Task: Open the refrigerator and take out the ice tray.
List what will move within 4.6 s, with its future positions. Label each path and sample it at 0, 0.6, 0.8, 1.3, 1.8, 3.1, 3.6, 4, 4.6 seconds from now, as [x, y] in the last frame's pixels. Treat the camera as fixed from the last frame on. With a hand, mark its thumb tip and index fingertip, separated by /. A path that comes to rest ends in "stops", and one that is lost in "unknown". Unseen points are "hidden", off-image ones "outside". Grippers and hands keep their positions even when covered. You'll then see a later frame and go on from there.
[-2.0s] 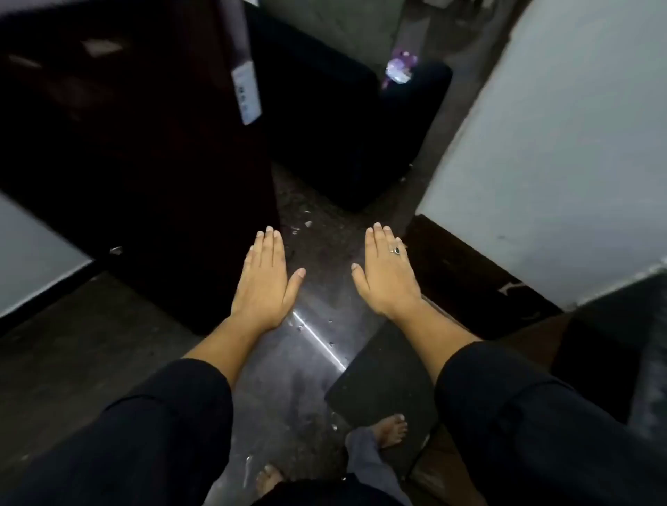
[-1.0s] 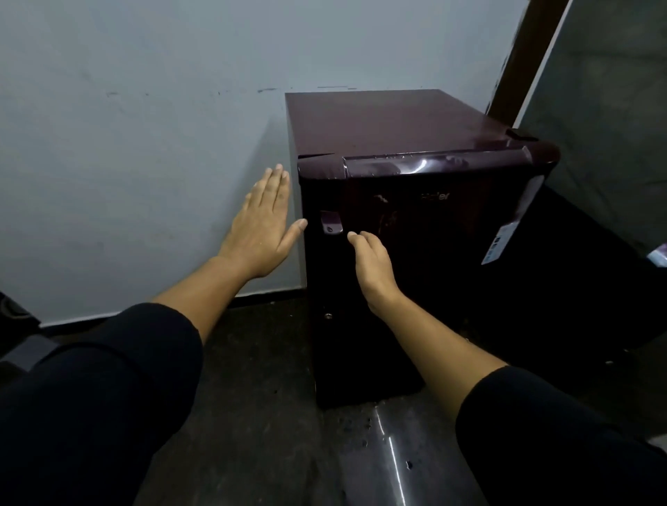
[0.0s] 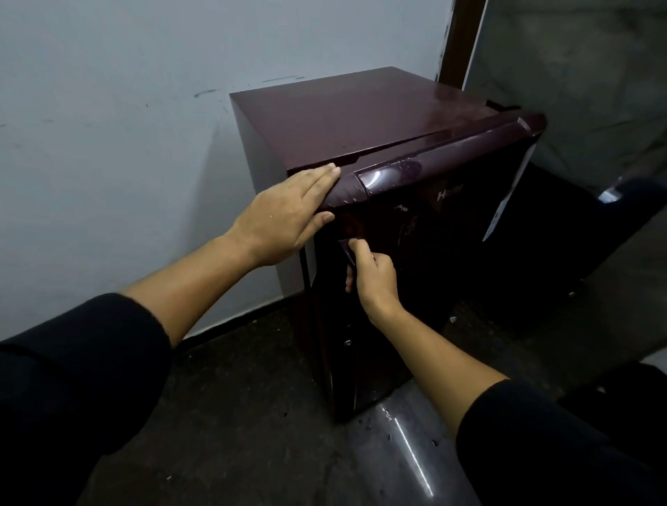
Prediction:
maroon refrigerator door: [425, 266] [449, 303] [467, 311] [536, 329] [561, 338] [545, 321] [567, 283] stops
left hand: [329, 208]/[330, 165] [486, 309]/[479, 242] [565, 333]/[554, 263] outside outside outside [619, 281]/[593, 227] [442, 253]/[420, 217] [364, 206]/[338, 188]
right hand: [352, 242]/[343, 272] [498, 310]/[482, 344] [558, 322]/[531, 351] outside outside outside outside [490, 249]/[486, 217] [397, 200]/[396, 182]

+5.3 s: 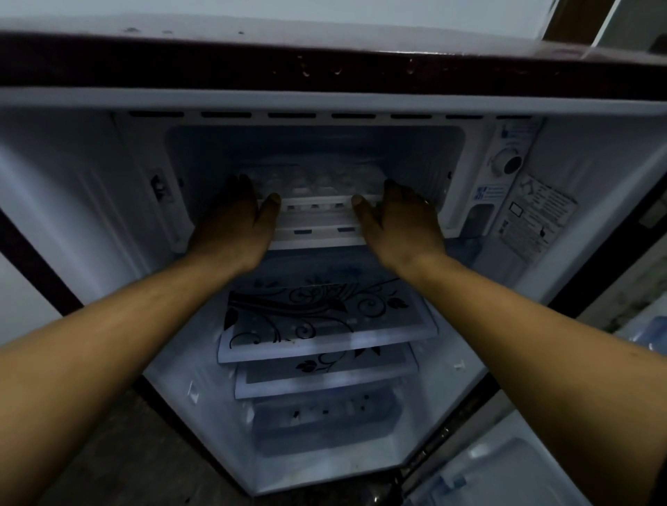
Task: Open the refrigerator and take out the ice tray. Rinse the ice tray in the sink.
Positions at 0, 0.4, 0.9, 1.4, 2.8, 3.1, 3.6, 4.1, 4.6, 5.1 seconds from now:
white plastic ice tray: [313, 188] [318, 204] [335, 268] [313, 498] hidden hidden hidden hidden hidden hidden
left hand: [271, 190]/[245, 170] [215, 187]/[239, 185] [203, 240]/[232, 239] [142, 425]/[174, 400] unknown
right hand: [361, 193]/[385, 186] [415, 195]/[405, 217] [429, 248]/[422, 261] [510, 443]/[473, 459] unknown

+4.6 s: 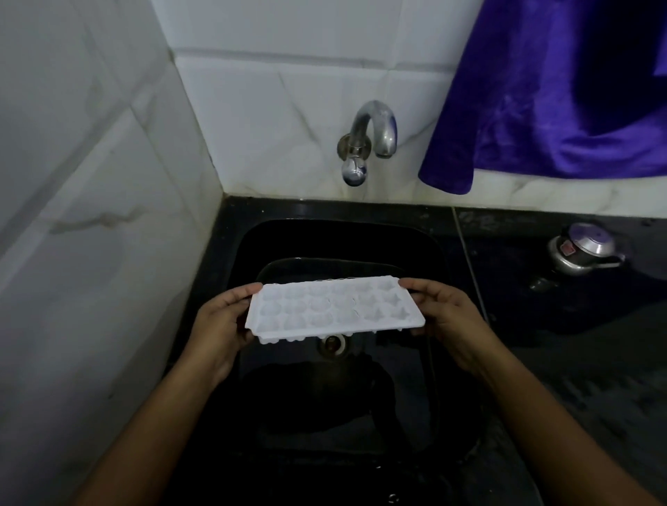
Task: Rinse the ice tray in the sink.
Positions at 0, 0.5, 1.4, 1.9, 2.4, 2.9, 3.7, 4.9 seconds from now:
white plastic ice tray: [333, 308] [340, 263] [338, 281] [317, 270] [314, 265] [313, 268] [319, 271] [407, 259]
left hand: [253, 301]/[264, 290] [264, 272]/[270, 280] [265, 268]/[271, 259] [249, 241]/[274, 246] [247, 240]/[275, 247] [245, 246]/[274, 252] [251, 245]/[283, 250] [333, 228]/[360, 237]
right hand: [412, 307]/[399, 287] [409, 269]/[404, 282] [407, 275]/[407, 255] [380, 217]/[375, 221] [355, 166]/[351, 174] [353, 161]/[356, 173] [385, 252]/[369, 254] [474, 247]/[455, 249]

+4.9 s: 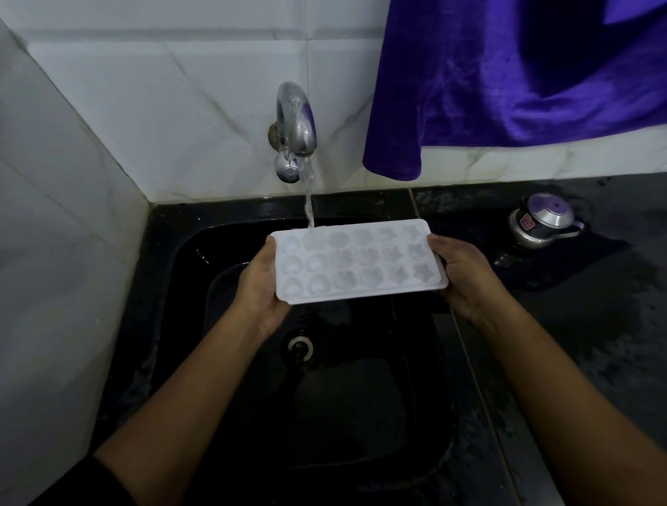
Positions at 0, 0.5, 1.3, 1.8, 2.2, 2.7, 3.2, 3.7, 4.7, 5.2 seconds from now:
white plastic ice tray: [359, 261] [368, 249] [282, 256] [263, 248] [314, 238] [362, 237] [300, 268] [264, 283] [266, 315] [293, 340]
left hand: [271, 236]/[305, 242] [282, 224]/[314, 230] [189, 245]/[227, 243] [171, 238]/[211, 237] [233, 222]/[268, 223] [283, 217]/[314, 221] [214, 252]/[248, 251] [175, 271]/[211, 268] [166, 303]/[212, 294] [186, 332]/[226, 317]
right hand: [429, 239]/[410, 242] [436, 228]/[418, 230] [347, 223]/[331, 229] [330, 210]/[314, 219] [380, 207]/[363, 215] [430, 213]/[410, 219] [368, 232]/[350, 244] [292, 158]/[297, 171] [346, 286]/[335, 291] [372, 292]/[365, 299]

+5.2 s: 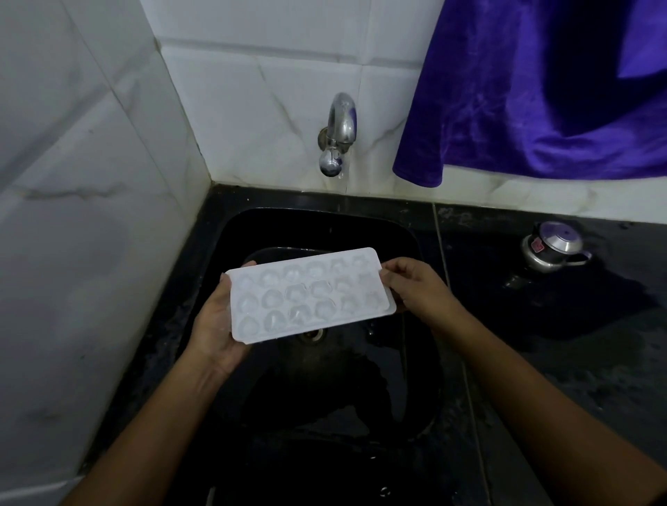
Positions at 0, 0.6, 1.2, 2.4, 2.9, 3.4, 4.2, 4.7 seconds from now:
white plastic ice tray: [310, 295] [315, 312] [295, 315] [300, 293] [306, 296] [307, 293] stops
left hand: [230, 271]/[262, 265] [230, 294]/[261, 288] [214, 286]/[244, 283] [224, 269]/[252, 261] [231, 271]/[258, 267] [233, 267]/[261, 263] stops
right hand: [381, 270]/[375, 276] [352, 297]/[358, 277] [330, 298]/[343, 284] [339, 276]/[344, 265] [347, 274]/[352, 265] stops

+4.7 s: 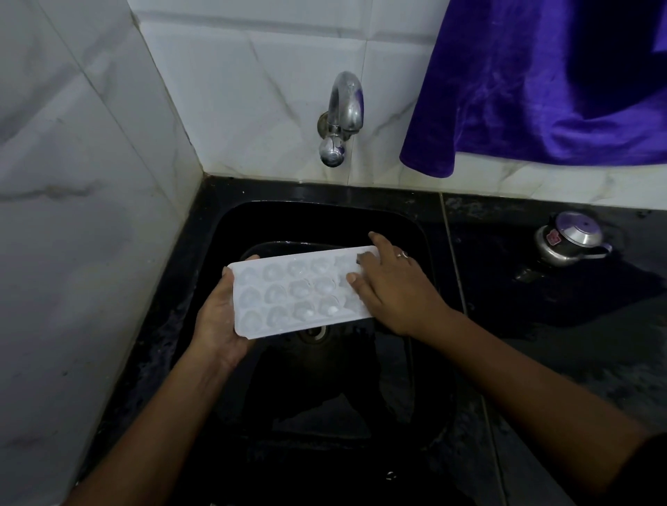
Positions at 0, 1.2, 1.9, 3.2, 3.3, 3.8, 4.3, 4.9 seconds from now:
right hand: [356, 274]/[360, 260] [356, 275]/[356, 261] [360, 270]/[361, 254] [343, 280]/[344, 269] [346, 273]/[344, 266] [343, 281]/[343, 268] stops

